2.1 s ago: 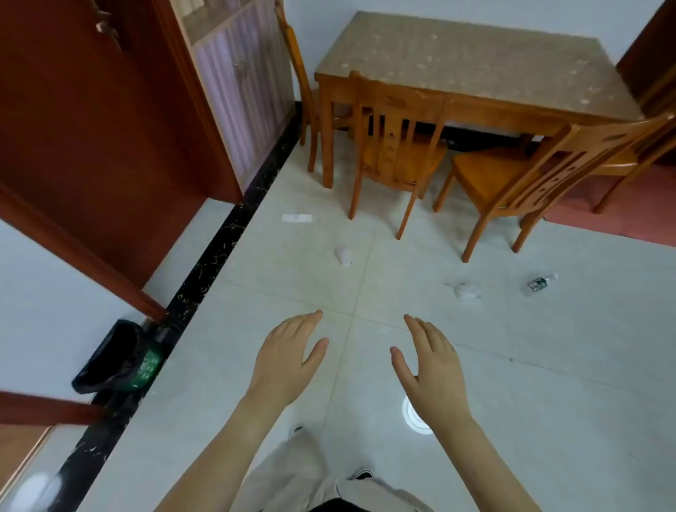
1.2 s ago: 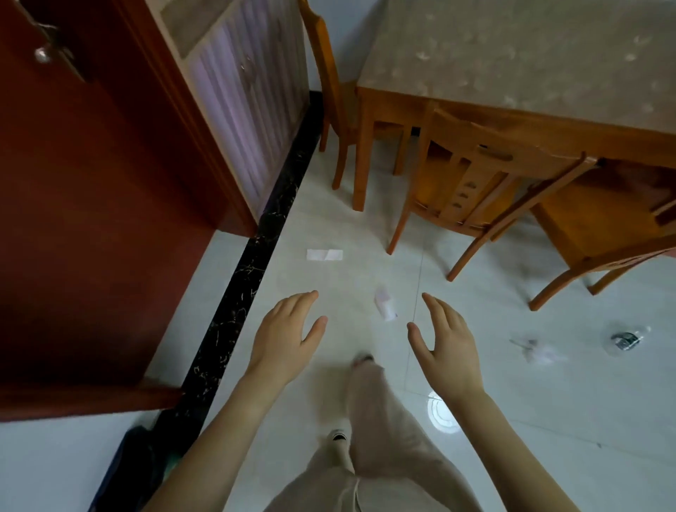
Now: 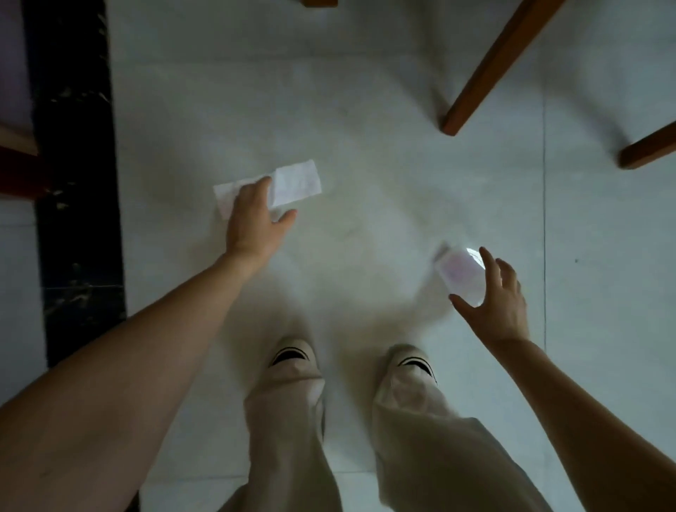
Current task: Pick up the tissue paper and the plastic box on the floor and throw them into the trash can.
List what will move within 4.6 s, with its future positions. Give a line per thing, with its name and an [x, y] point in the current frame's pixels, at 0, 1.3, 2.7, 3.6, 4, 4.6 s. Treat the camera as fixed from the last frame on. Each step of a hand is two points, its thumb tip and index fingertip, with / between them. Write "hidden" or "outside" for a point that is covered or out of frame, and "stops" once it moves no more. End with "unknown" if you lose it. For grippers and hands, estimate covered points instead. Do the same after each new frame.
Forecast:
white tissue paper: [271, 188] hidden hidden outside hidden hidden
translucent plastic box: [463, 274] hidden hidden outside outside outside

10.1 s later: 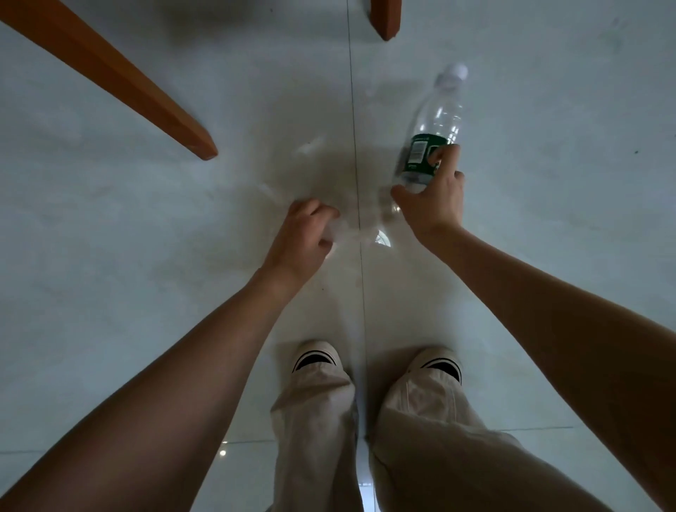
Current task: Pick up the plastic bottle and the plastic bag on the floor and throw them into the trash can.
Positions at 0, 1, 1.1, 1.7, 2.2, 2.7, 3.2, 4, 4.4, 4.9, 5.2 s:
crumpled clear plastic bag: [334, 228] hidden hidden hidden hidden hidden hidden outside outside stops
plastic bottle with green label: [431, 143] hidden hidden hidden hidden hidden hidden outside outside outside outside

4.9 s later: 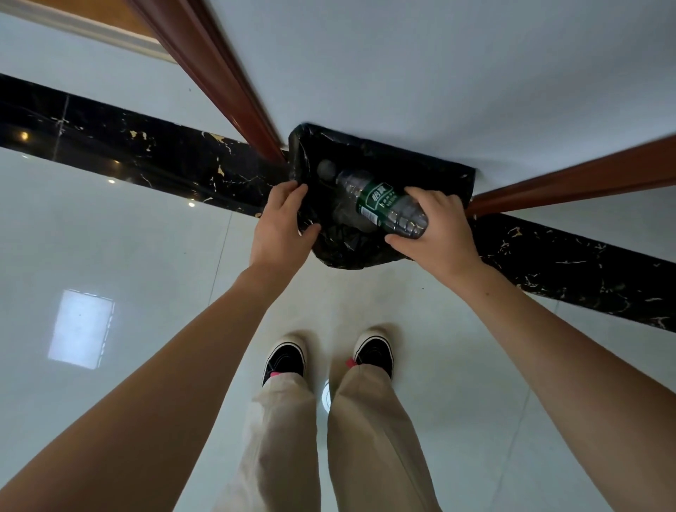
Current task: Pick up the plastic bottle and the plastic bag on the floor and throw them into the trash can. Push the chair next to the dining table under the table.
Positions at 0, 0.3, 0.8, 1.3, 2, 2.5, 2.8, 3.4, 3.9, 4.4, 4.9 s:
plastic bottle with green label: [377, 203] [387, 191] [387, 191] [387, 191] [387, 191] hidden hidden hidden hidden hidden hidden
left hand: [316, 225]/[302, 184] [317, 218]/[304, 167] unknown
right hand: [386, 239]/[407, 190] [412, 221]/[445, 176] unknown

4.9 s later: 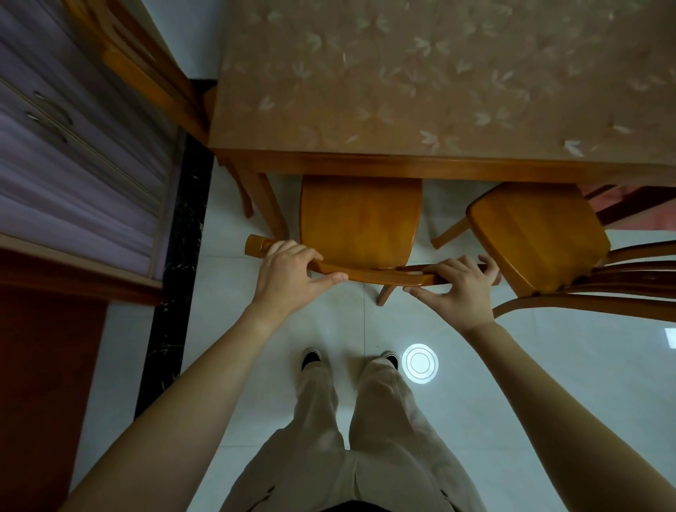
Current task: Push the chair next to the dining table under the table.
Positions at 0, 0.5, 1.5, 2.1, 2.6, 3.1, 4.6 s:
wooden dining chair: [361, 243] [351, 242] [350, 232] [357, 220] [361, 217] [360, 212] [367, 217]
left hand: [344, 273]/[319, 262] [330, 286]/[310, 263] [341, 250]/[317, 243] [357, 224]/[332, 217] [368, 216]/[341, 212] [357, 221]/[343, 207] outside
right hand: [409, 280]/[426, 277] [385, 283]/[400, 275] [371, 249]/[383, 244] [388, 221]/[398, 219] [397, 214]/[407, 212] [393, 222]/[403, 214] outside

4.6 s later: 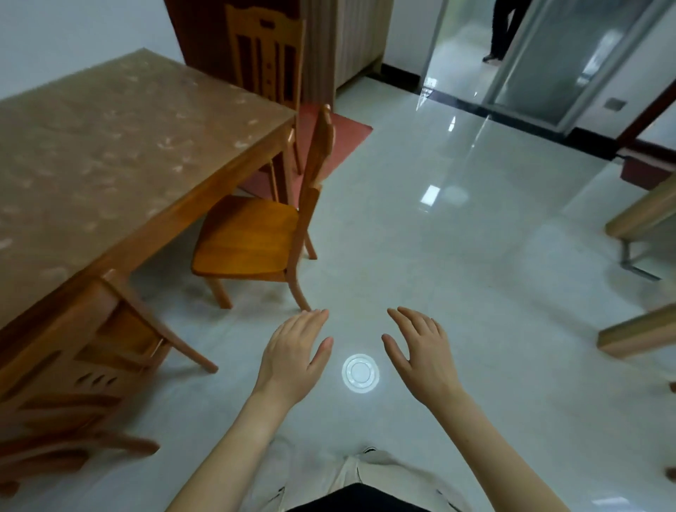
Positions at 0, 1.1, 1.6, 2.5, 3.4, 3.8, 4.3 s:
left hand: [330, 336]/[326, 314] [315, 125]/[303, 130] [343, 139]/[322, 144] [330, 145]/[325, 158] [324, 166]/[314, 180] [320, 184]/[307, 196] [319, 188]/[302, 202]
right hand: [388, 335]/[390, 316] [337, 119]/[332, 116] [339, 133]/[324, 132] [332, 135]/[328, 136] [331, 156]/[334, 155] [330, 175]/[336, 175] [328, 180]/[326, 183]

